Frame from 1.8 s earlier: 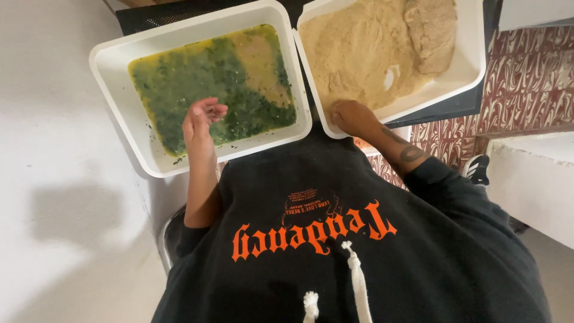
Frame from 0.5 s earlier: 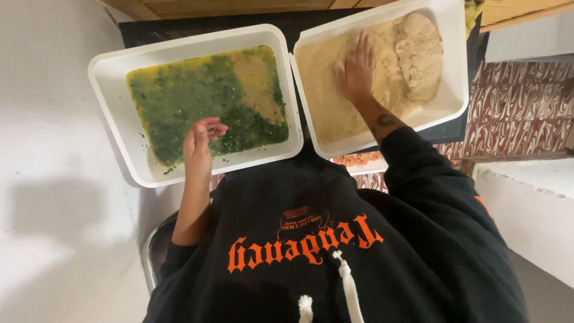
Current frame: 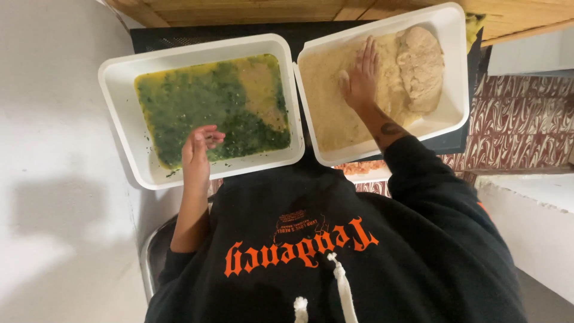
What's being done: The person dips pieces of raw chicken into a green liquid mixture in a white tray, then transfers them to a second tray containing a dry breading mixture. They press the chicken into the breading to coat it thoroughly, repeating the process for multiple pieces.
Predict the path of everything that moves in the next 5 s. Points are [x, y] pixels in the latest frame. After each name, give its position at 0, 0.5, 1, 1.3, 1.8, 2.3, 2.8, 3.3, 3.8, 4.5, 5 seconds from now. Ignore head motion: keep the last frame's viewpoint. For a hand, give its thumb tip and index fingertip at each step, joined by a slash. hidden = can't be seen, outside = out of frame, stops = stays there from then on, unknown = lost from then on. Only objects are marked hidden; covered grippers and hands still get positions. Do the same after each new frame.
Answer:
breaded chicken cutlet: hidden hidden hidden hidden hidden hidden [354, 75] [346, 85] [349, 108] [406, 82] [435, 55]
left hand: [197, 133]/[215, 128] [191, 131]/[208, 127] [194, 123]/[213, 119] [191, 126]/[209, 121] [178, 129]/[197, 124] [176, 123]/[197, 116] [176, 124]/[198, 117] [174, 125]/[197, 118] [179, 121]/[202, 115] [173, 121]/[197, 115] [171, 121]/[195, 116]
right hand: [338, 75]/[358, 51] [344, 73]/[365, 47] [349, 73]/[374, 57] [326, 80]/[350, 64] [337, 65]/[365, 44] [358, 74]/[374, 55] [355, 70]/[357, 58] [358, 71]/[366, 78] [366, 97]/[370, 100] [437, 82]/[435, 94] [458, 65]/[459, 61]

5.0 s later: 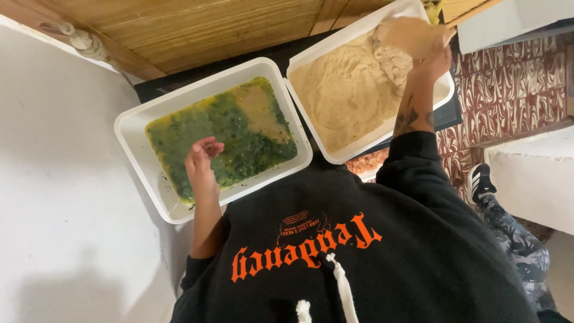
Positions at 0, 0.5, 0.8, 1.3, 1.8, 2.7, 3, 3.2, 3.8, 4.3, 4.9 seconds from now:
breaded chicken cutlet: [413, 37] [408, 57] stops
small thin chicken fillet: [264, 114] [264, 114] [264, 114] [264, 114] [264, 114] [264, 114] [271, 112] [275, 115] [267, 118] [254, 104] [231, 133]
left hand: [196, 146]/[214, 139] [201, 140]/[218, 135] [202, 139]/[218, 134] [207, 141]/[219, 134] [205, 140]/[208, 130] [236, 108]/[233, 103] [254, 94]/[256, 85] [260, 100]/[257, 91] [254, 98]/[248, 107] [251, 90]/[250, 96] [216, 149]/[218, 152]
right hand: [436, 42]/[435, 39] [426, 69]/[432, 73] [410, 72]/[433, 70] [379, 96]/[389, 84] [351, 123]/[361, 104] [350, 115]/[360, 110] [355, 112]/[359, 115] stops

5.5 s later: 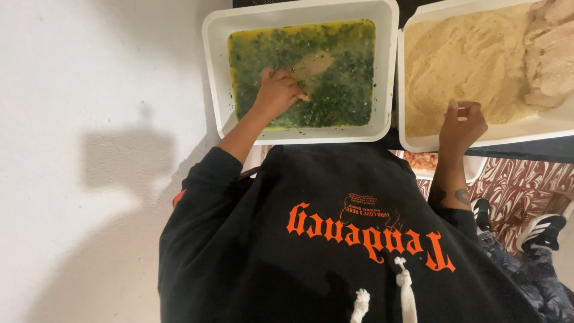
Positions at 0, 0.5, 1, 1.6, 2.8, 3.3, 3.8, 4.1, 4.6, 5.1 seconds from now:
small thin chicken fillet: [309, 72] [313, 79] [315, 89] [325, 44] [335, 57] [396, 80] [463, 104] [475, 124] [432, 90] [432, 90]
left hand: [301, 92]/[300, 95] [312, 110]/[311, 117] [319, 99]/[308, 113] [297, 22]/[308, 31] [325, 36]/[328, 36] unknown
right hand: [455, 99]/[454, 106] [453, 100]/[451, 107] [454, 100]/[453, 107] [456, 101]/[455, 109] [488, 133]/[481, 138] [518, 169]/[516, 175] [538, 180]/[533, 184] [539, 183]/[533, 186] [518, 171]/[516, 173] [441, 93]/[454, 67]

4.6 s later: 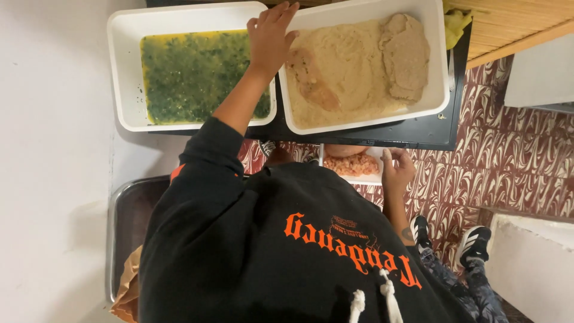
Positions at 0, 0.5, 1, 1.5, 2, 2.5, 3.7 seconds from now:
left hand: [295, 29]/[295, 4] [224, 45]/[214, 21] [197, 50]/[194, 34] [212, 82]/[214, 80] [225, 99]/[227, 95] [221, 104]/[225, 100] [210, 111]/[216, 106]
right hand: [387, 149]/[387, 151] [325, 89]/[333, 69] [346, 63]/[348, 59] [339, 45]/[341, 29] [333, 29]/[321, 28] [332, 32]/[313, 31] [360, 94]/[360, 88]

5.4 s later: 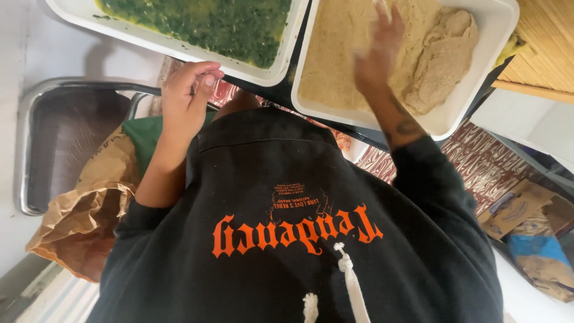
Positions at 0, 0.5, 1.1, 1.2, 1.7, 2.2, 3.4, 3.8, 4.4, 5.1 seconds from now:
left hand: [211, 77]/[220, 68] [181, 84]/[191, 73] [184, 67]/[195, 60] [185, 69]/[196, 60] [186, 73]/[196, 64] [192, 80]/[202, 72] [187, 84]/[195, 73] [193, 80]/[202, 70] [197, 83]/[208, 73] [181, 86]/[195, 75]
right hand: [359, 49]/[372, 15] [331, 57]/[337, 24] [324, 32]/outside [332, 31]/outside [318, 90]/[315, 103] [307, 87]/[306, 81] [318, 28]/outside [323, 29]/outside [315, 65]/[334, 8] [320, 17]/outside

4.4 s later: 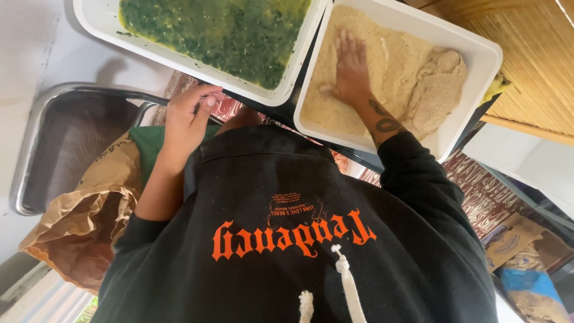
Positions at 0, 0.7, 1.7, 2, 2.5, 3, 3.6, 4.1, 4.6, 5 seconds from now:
small thin chicken fillet: hidden hidden hidden hidden [341, 61] [335, 66] [348, 90] [398, 79] [414, 46] [353, 75]
left hand: [212, 97]/[222, 90] [197, 99]/[210, 90] [185, 84]/[200, 76] [181, 80]/[198, 70] [178, 81]/[196, 69] [181, 82]/[199, 69] [196, 79]/[213, 68] [209, 79]/[226, 66] [205, 75]/[221, 64] [208, 68]/[225, 63]
right hand: [319, 89]/[339, 40] [326, 47]/[342, 23] [322, 65]/[340, 36] [335, 71]/[356, 55] [333, 65]/[334, 56] [332, 72]/[357, 62] [359, 79]/[381, 85] [407, 77]/[428, 90] [433, 35]/[457, 54] [327, 117]/[335, 105]

